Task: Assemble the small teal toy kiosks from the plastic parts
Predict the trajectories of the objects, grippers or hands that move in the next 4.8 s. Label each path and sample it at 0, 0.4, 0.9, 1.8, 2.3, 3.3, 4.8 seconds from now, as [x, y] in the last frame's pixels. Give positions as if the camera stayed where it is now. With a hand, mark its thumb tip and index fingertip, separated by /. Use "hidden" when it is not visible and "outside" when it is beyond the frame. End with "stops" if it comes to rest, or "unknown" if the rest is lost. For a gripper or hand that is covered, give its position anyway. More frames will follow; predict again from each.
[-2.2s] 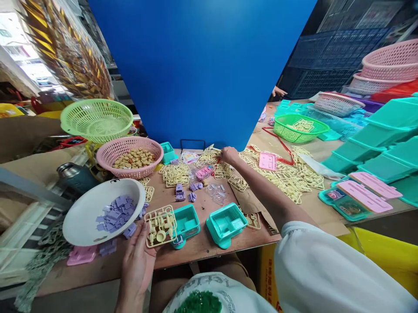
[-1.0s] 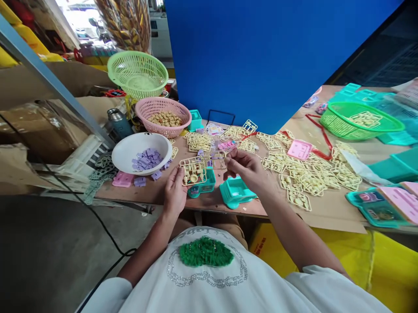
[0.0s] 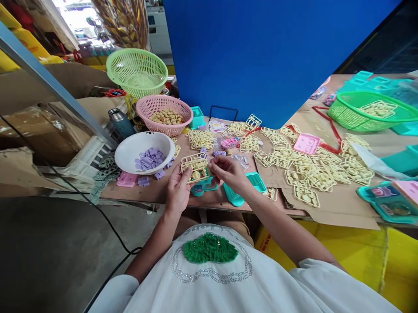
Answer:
cream plastic sprue of toy cups and dishes: [197, 172] [200, 172] [197, 173] [196, 164] [195, 165] [200, 170] hidden
flat cream plastic sprue of toy utensils: [195, 162] [207, 155] [216, 146] [207, 158] [220, 148] [202, 167] hidden
left hand: [193, 165]/[191, 160] [194, 167]/[190, 160] [189, 166]/[187, 164] [185, 165]/[185, 162] [189, 164]/[188, 163] [195, 172]/[195, 167] [194, 177]/[194, 168]
right hand: [205, 164]/[212, 167] [214, 145]/[217, 150] [221, 142]/[225, 148] [217, 153]/[220, 157] [226, 143]/[227, 149] [205, 169]/[202, 168] [202, 187]/[196, 162]

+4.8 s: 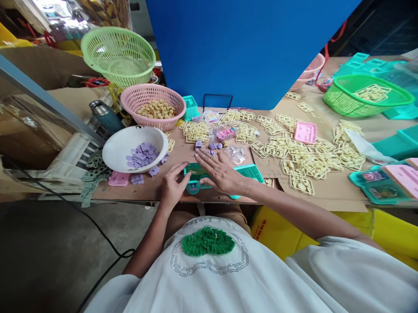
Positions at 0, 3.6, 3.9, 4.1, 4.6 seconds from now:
right hand: [199, 183]/[192, 157] [259, 134]/[254, 135] [279, 131]/[277, 129] [280, 134]/[276, 132] [236, 117]/[233, 118]

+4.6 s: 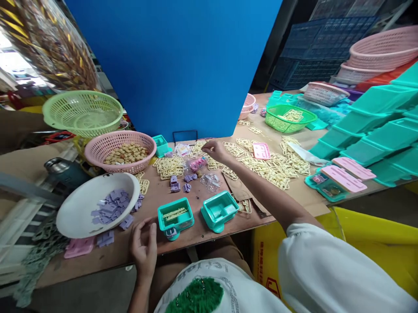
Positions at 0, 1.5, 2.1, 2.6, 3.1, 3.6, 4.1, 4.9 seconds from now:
small clear sticker packet: [182, 150] [181, 139] [179, 177] [170, 208] hidden hidden hidden hidden
left hand: [152, 224]/[150, 221] [153, 224]/[155, 221] [164, 229]/[151, 211] [173, 230]/[154, 211] [174, 231]/[152, 213] [173, 232]/[152, 213] [169, 233]/[152, 212] [156, 225]/[148, 217]
right hand: [202, 149]/[201, 150] [183, 136]/[181, 137] [181, 168]/[187, 167] [172, 200]/[177, 205] [173, 204]/[176, 207] [173, 205]/[179, 208] [204, 185]/[205, 191] [257, 148]/[257, 153]

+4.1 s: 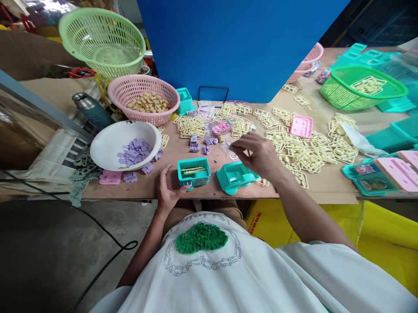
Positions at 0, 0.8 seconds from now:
left hand: [186, 184]/[170, 165] [175, 175]/[167, 167]
right hand: [231, 146]/[229, 154] [306, 117]/[301, 125]

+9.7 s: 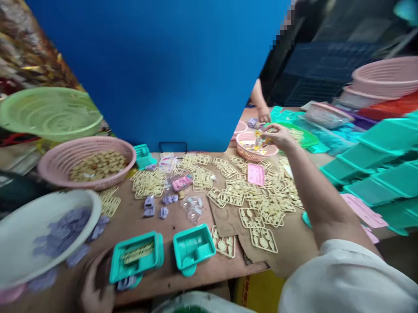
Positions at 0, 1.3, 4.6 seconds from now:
bunch of small multicolored toy pieces: [259, 139] [124, 217] [124, 217]
right hand: [257, 135]/[265, 131] [145, 199]/[140, 199] [211, 173]/[214, 164]

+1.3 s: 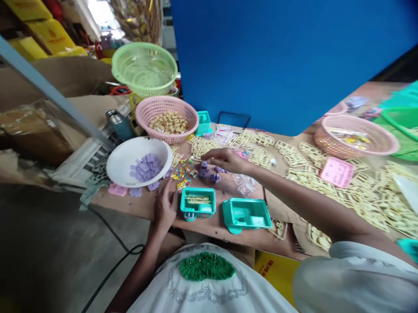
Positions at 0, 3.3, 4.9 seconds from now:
bunch of clear plastic pieces: hidden [304, 140] [245, 183]
left hand: [174, 193]/[170, 180] [173, 198]/[174, 189] [172, 195]/[173, 189]
right hand: [205, 162]/[199, 162] [281, 155]/[285, 146] [252, 182]/[254, 182]

